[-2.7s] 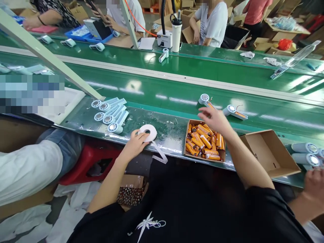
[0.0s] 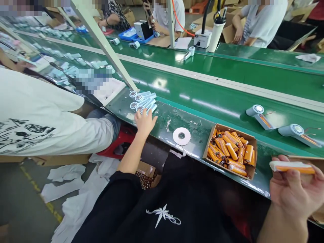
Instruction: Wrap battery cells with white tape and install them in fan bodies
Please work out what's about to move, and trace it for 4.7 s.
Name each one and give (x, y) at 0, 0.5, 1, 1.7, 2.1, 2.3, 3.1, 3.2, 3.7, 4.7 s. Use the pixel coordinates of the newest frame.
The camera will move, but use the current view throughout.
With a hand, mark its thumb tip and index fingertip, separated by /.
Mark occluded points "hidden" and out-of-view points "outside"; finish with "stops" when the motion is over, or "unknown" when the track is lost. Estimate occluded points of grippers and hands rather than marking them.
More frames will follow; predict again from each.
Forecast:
white tape roll: (181, 136) (181, 136) (181, 136) (181, 136) (181, 136) (181, 136) (181, 136) (181, 136) (181, 136) (187, 140)
light blue fan body: (149, 110) (221, 106) (228, 110) (225, 110) (227, 111) (229, 112) (233, 113) (235, 113) (240, 115) (276, 126)
light blue fan body: (145, 106) (145, 106) (145, 106) (145, 106) (145, 106) (155, 102) (149, 108) (149, 108) (172, 116) (170, 121)
light blue fan body: (144, 98) (144, 98) (144, 98) (144, 98) (144, 98) hidden hidden hidden (154, 114) (153, 113)
light blue fan body: (138, 94) (138, 94) (138, 94) (138, 94) (138, 94) (138, 94) (138, 96) (138, 97) (155, 107) (154, 106)
orange battery cell: (293, 167) (270, 125) (228, 109) hidden hidden hidden hidden hidden hidden (285, 130)
left hand: (157, 119)/(155, 115) (207, 109)/(213, 109) (221, 108)/(221, 109) (207, 105)/(206, 101) (150, 110)/(146, 106) (155, 108)/(150, 98) (153, 109)/(150, 99) (155, 107)/(149, 100) (176, 129)/(173, 117) unknown
right hand: (288, 170)/(319, 170) (269, 127)/(284, 120) (228, 109)/(227, 104) (227, 115)/(225, 115) (229, 116)/(227, 115) (231, 117)/(229, 117) (236, 118)/(233, 117) (236, 118)/(234, 117) (241, 119)/(240, 116) (210, 159)/(210, 154)

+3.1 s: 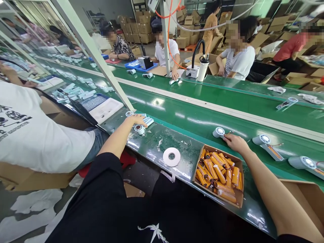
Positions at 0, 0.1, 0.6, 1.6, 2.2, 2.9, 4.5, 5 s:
white tape roll: (172, 157) (172, 157) (172, 157) (176, 160) (180, 163) (187, 166) (173, 155) (173, 155)
light blue fan body: (220, 134) (221, 133) (225, 135) (274, 154) stops
light blue fan body: (143, 127) (143, 126) (164, 135) (160, 141) (160, 141) (160, 141) (204, 130) (208, 128)
light blue fan body: (134, 115) (133, 115) (148, 126) stops
orange battery cell: hidden hidden hidden hidden (215, 171) (208, 174) (248, 142) (211, 127)
left hand: (147, 127)/(145, 118) (148, 126)/(144, 118) (167, 148)/(166, 135) unknown
right hand: (224, 138)/(222, 136) (225, 138)/(223, 137) (229, 139)/(228, 136) (199, 181)/(199, 175) (208, 174)/(201, 166) (201, 171)/(201, 161) (242, 143)/(255, 134) (208, 132)/(206, 126)

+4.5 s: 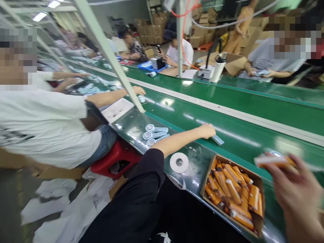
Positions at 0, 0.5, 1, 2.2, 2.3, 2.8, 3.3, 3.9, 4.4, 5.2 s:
white tape roll: (179, 162) (179, 162) (179, 162) (141, 145) (156, 151) (186, 172) (195, 189) (198, 180) (181, 172) (181, 172)
light blue fan body: (216, 138) (219, 137) (223, 132) (278, 163) stops
light blue fan body: (156, 141) (156, 141) (156, 141) (156, 141) (156, 141) (156, 141) (156, 141) (156, 141) (156, 141) (218, 138)
orange battery cell: (274, 161) (223, 136) hidden (282, 170) stops
orange battery cell: hidden hidden hidden hidden hidden (220, 184) (220, 211) (230, 197) (287, 205) (240, 140)
left hand: (206, 135)/(208, 137) (217, 131)/(217, 131) (204, 143)/(207, 139) (152, 156)/(147, 149) (159, 161)/(157, 156) (176, 175)/(186, 175) (185, 188)/(196, 193) (195, 189)/(202, 182) (170, 159)/(173, 152) (211, 136)/(212, 137)
right hand: (265, 161)/(282, 150) (219, 140)/(217, 133) (225, 137)/(223, 135) (201, 187)/(202, 181) (210, 187)/(211, 181) (224, 183)/(216, 176) (217, 194)/(210, 189) (222, 192)/(235, 188) (281, 207)/(309, 205) (234, 142)/(240, 132)

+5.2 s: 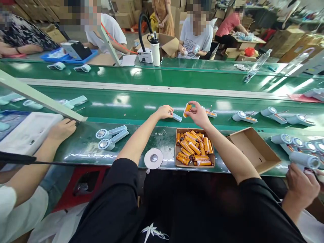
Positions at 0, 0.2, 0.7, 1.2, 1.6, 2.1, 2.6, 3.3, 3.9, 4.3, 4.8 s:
white tape roll: (153, 159) (153, 159) (153, 159) (153, 159) (142, 160) (133, 159) (153, 159) (167, 162) (169, 160) (165, 161) (169, 161)
light blue fan body: (175, 115) (175, 117) (174, 112) (201, 119) stops
orange battery cell: (187, 110) (179, 112) (190, 116) (206, 122) stops
orange battery cell: hidden hidden hidden hidden hidden hidden hidden hidden hidden (195, 134) (184, 163)
left hand: (171, 116)/(172, 117) (173, 112)/(174, 113) (174, 114)/(176, 110) (140, 167)/(144, 164) (143, 168)/(147, 161) (137, 166)/(138, 162) (150, 168)/(154, 164) (172, 170)/(173, 161) (168, 168)/(171, 165) (163, 168)/(169, 166) (162, 168)/(171, 165)
right hand: (185, 113)/(187, 105) (179, 114)/(178, 108) (177, 119)/(176, 116) (171, 137)/(168, 133) (159, 171)/(159, 164) (178, 168)/(172, 167) (185, 153)/(182, 155) (196, 140)/(198, 132) (196, 138)/(192, 131) (193, 137)/(193, 128) (179, 166)/(179, 156)

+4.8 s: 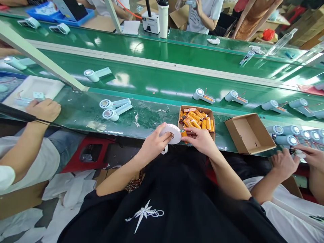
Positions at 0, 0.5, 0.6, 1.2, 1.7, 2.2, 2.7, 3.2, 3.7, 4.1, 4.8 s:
white tape roll: (171, 134) (174, 132) (174, 133) (152, 127) (152, 127) (152, 127) (152, 127) (144, 130) (149, 127) (158, 128) (168, 127)
light blue fan body: (115, 112) (115, 112) (115, 112) (114, 112) (174, 93) (181, 95) (183, 89) (194, 89) stops
orange battery cell: (186, 134) (190, 128) (192, 124) (215, 125) (216, 91) (182, 89) (189, 91) (199, 93) stops
orange battery cell: hidden hidden hidden hidden hidden hidden hidden hidden hidden (201, 104) (184, 127)
left hand: (165, 138)/(173, 137) (170, 138)/(178, 134) (173, 140)/(178, 134) (135, 118)/(133, 115) (166, 96)/(168, 97) (178, 92)/(179, 93) (172, 100)/(171, 97) (141, 138)/(144, 132) (147, 135)/(151, 129) (157, 138)/(161, 132) (163, 134)/(173, 130)
right hand: (181, 138)/(181, 129) (185, 132)/(184, 121) (188, 127)/(190, 118) (216, 125)/(229, 113) (212, 95)/(221, 89) (181, 95)/(179, 91) (187, 96)/(186, 92) (156, 151)/(155, 146) (194, 111)/(191, 108) (195, 106)/(195, 104) (181, 131)/(179, 121)

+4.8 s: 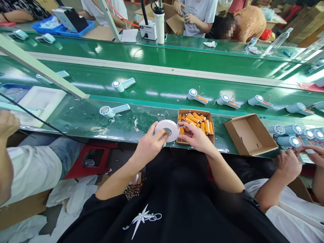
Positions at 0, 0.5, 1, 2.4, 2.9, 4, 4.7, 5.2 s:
white tape roll: (167, 131) (168, 143) (150, 130) (150, 130) (150, 126) (102, 123) (170, 137) (171, 135)
light blue fan body: (113, 110) (113, 110) (121, 108) (176, 95) (180, 96) stops
light blue fan body: (123, 85) (123, 85) (123, 85) (129, 89) (118, 117) stops
orange battery cell: (182, 131) (216, 108) (222, 134) hidden (184, 98) stops
orange battery cell: hidden hidden hidden hidden hidden (195, 128) (191, 133) (185, 132)
left hand: (161, 139)/(171, 135) (171, 146)/(169, 141) (123, 109)/(125, 109) (128, 100)/(130, 98) (148, 136)/(152, 129) (120, 132)/(111, 124) (160, 144)/(173, 140) (163, 141)/(172, 138)
right hand: (179, 135)/(177, 125) (214, 114)/(218, 107) (224, 137)/(231, 130) (180, 102)/(177, 100) (175, 112)/(175, 107) (189, 130)/(190, 127) (189, 133)/(192, 131) (180, 139)/(179, 131)

